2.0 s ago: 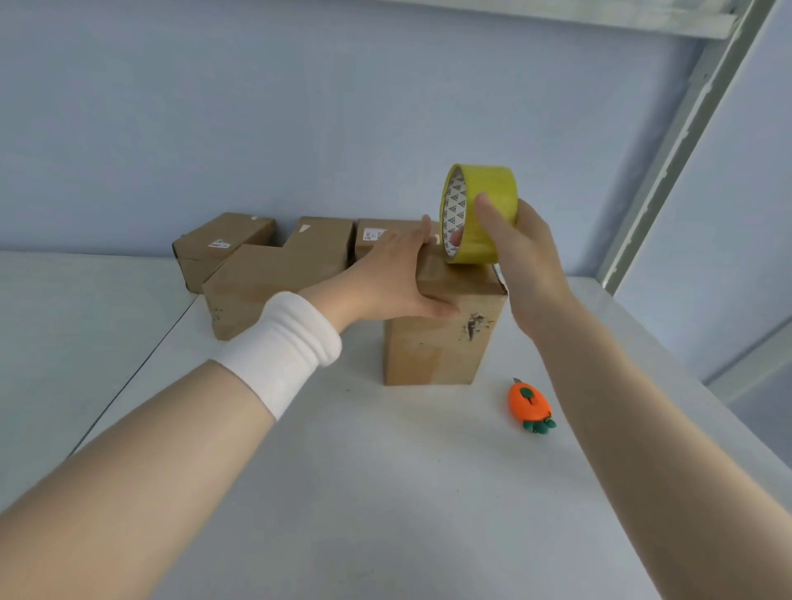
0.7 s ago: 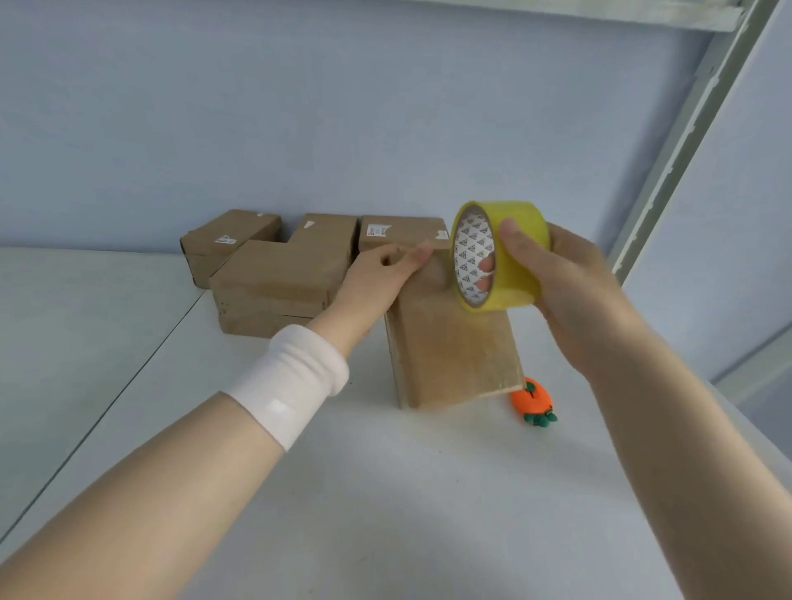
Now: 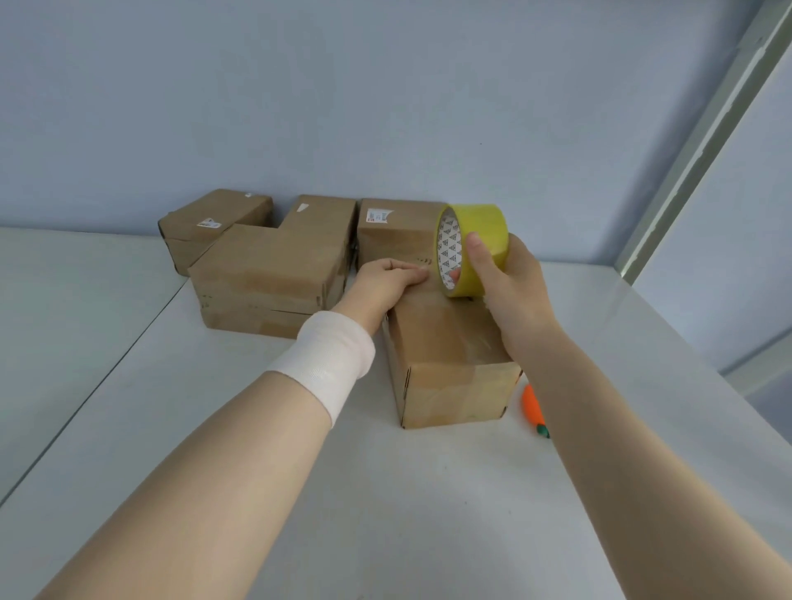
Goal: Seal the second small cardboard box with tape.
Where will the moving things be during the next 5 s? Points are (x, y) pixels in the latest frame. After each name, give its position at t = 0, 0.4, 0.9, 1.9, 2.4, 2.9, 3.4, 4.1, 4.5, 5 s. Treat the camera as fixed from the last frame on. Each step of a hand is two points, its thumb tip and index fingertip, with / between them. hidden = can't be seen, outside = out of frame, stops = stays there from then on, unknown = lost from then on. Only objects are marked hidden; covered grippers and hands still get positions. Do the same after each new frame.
small cardboard box: (452, 346) (451, 346) (455, 346) (464, 295) (471, 319) (464, 344) (468, 345) (453, 360) stops
yellow tape roll: (471, 250) (494, 273) (529, 448) (552, 264) (551, 202) (536, 226) (556, 416) (486, 262) (517, 308) (553, 410)
left hand: (429, 271)/(422, 274) (429, 272)/(421, 274) (431, 268)/(425, 272) (476, 330)/(461, 208) (479, 325)/(472, 215) (480, 317)/(465, 241) (488, 332)/(467, 242) (442, 273)/(441, 282) stops
right hand: (468, 229)/(464, 242) (497, 261)/(489, 278) (511, 383)/(518, 427) (555, 206)/(532, 235) (571, 145)/(521, 162) (559, 170)/(528, 209) (582, 390)/(532, 392) (486, 239)/(475, 265) (525, 303)/(511, 312) (573, 348)/(536, 392)

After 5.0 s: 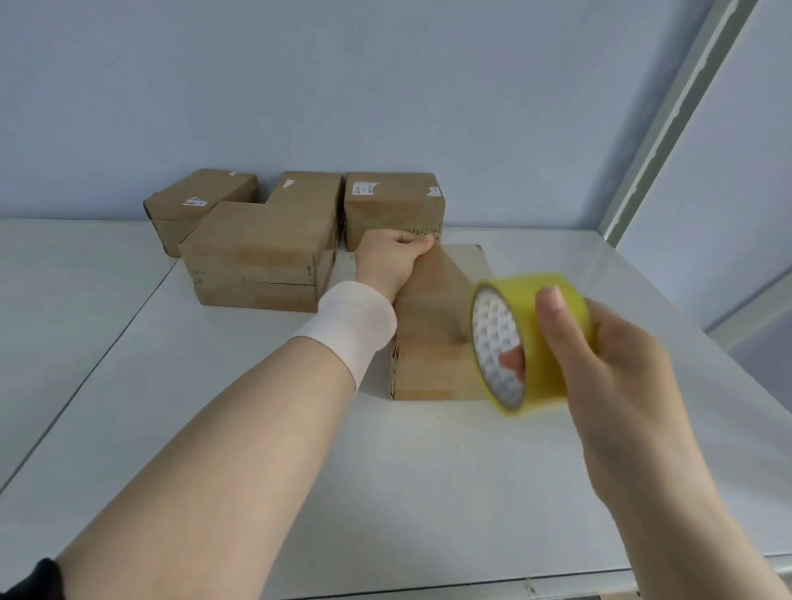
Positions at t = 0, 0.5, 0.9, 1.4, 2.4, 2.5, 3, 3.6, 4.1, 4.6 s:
small cardboard box: (443, 322) (459, 325) (437, 291) (452, 273) (447, 293) (449, 280) (437, 298) (440, 314) (442, 308) (446, 298)
yellow tape roll: (530, 343) (510, 422) (523, 276) (501, 158) (520, 247) (508, 220) (452, 198) (458, 206) (480, 235) (485, 376)
left hand: (433, 236)/(433, 248) (476, 317)/(464, 264) (432, 270)/(446, 233) (467, 260)/(450, 179) (450, 187)/(442, 232) (447, 179)/(410, 225) (410, 209)/(408, 221) (423, 220)/(421, 237) (422, 220)/(420, 240) (421, 216)/(419, 231)
right hand: (545, 283)/(515, 331) (505, 376)/(489, 395) (520, 231)/(500, 246) (502, 142)/(484, 165) (522, 162)/(493, 225) (518, 133)/(504, 190) (462, 166)/(445, 197) (452, 190)/(435, 221) (479, 227)/(463, 247) (483, 328)/(481, 370)

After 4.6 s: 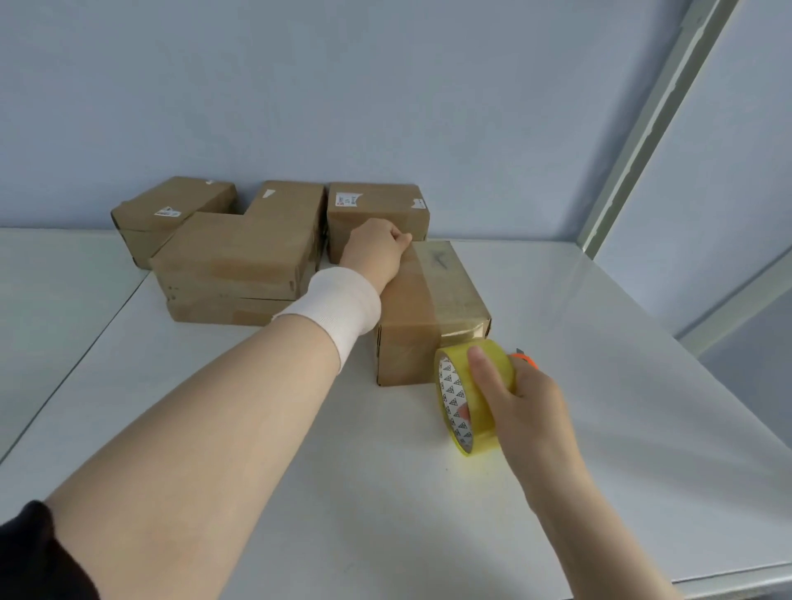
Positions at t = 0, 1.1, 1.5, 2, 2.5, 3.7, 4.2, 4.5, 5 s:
small cardboard box: (432, 312) (428, 290) stops
yellow tape roll: (474, 396) (478, 397) (458, 382) (466, 387) (473, 388) (470, 387) (407, 397) (297, 392) (239, 389)
orange carrot-shaped cutter: (526, 360) (526, 360) (526, 360) (526, 309) (472, 306) (484, 274) (444, 280) (334, 283) (284, 286)
left hand: (407, 230)/(404, 244) (453, 297)/(417, 334) (451, 329)/(445, 336) (449, 322)/(459, 338) (448, 320)/(456, 339) (452, 319)/(457, 340) (408, 329)/(418, 340) (290, 308)/(299, 323) (236, 332)/(171, 272)
right hand: (472, 347)/(470, 389) (472, 350)/(458, 377) (521, 358)/(548, 361) (512, 310)/(526, 289) (467, 315)/(452, 303) (482, 287)/(478, 266) (434, 281)/(451, 265) (304, 274)/(307, 270) (226, 284)/(241, 281)

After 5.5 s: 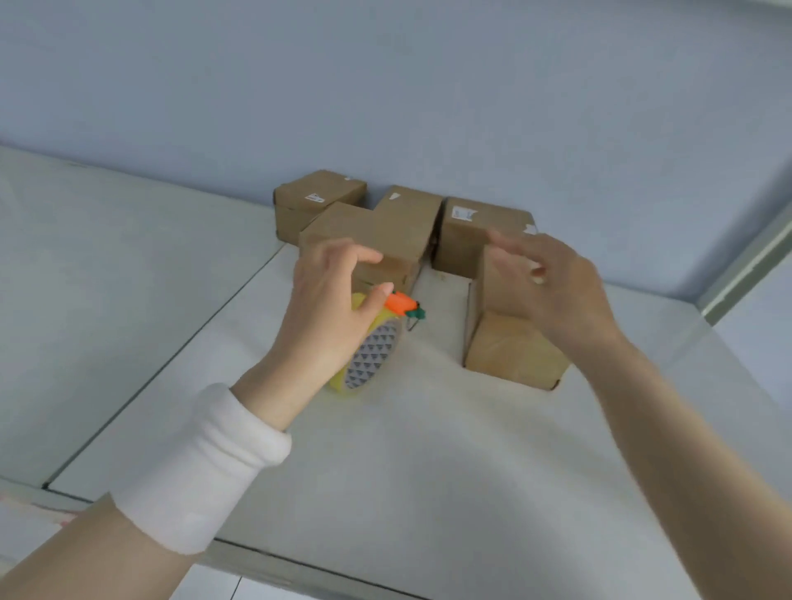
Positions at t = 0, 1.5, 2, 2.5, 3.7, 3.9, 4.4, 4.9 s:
small cardboard box: (514, 324) (514, 324) (514, 324) (571, 356) (549, 353) (551, 347) (553, 360) (579, 339)
left hand: (388, 281)/(379, 253) (552, 320)/(541, 280) (570, 314)/(562, 284) (557, 309)/(536, 288) (552, 268)/(556, 248) (509, 288)/(506, 311) (491, 287)/(492, 292) (520, 334)/(524, 247)
right hand: (493, 246)/(487, 229) (560, 320)/(551, 283) (572, 317)/(556, 281) (633, 319)/(610, 326) (586, 286)/(576, 256) (601, 309)/(585, 303) (671, 348)/(630, 335) (621, 373)/(670, 308)

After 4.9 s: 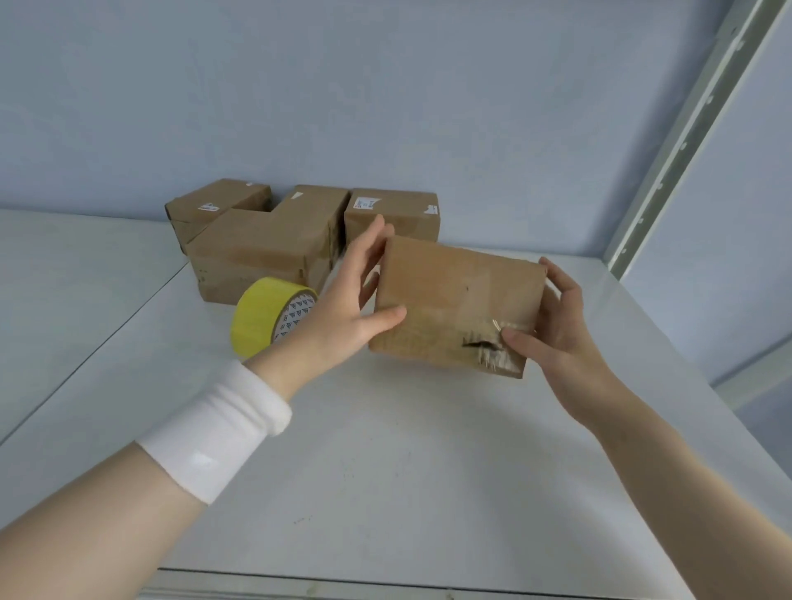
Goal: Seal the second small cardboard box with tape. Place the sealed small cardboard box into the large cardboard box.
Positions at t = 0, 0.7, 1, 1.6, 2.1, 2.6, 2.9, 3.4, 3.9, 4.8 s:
small cardboard box: (455, 306) (451, 361) (451, 361) (512, 412) outside hidden hidden hidden outside outside
left hand: (402, 310)/(388, 226) (467, 279)/(471, 267) (471, 277)/(472, 283) (469, 386)/(481, 306) unknown
right hand: (500, 331)/(530, 263) (466, 300)/(465, 259) (464, 302)/(465, 259) (544, 435)/(506, 312) outside unknown

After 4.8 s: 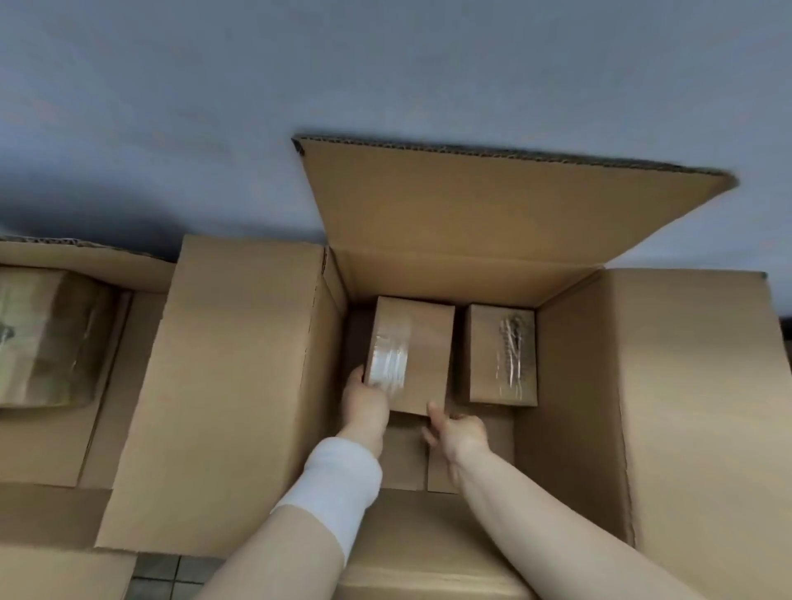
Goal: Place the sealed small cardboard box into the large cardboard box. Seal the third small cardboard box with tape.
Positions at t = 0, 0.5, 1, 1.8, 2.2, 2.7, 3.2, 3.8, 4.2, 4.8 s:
small cardboard box: (411, 356) (399, 367) (399, 367) hidden hidden hidden hidden hidden hidden hidden
left hand: (373, 388)/(360, 363) (308, 493)/(336, 476) unknown
right hand: (427, 405)/(437, 414) (540, 478)/(496, 487) unknown

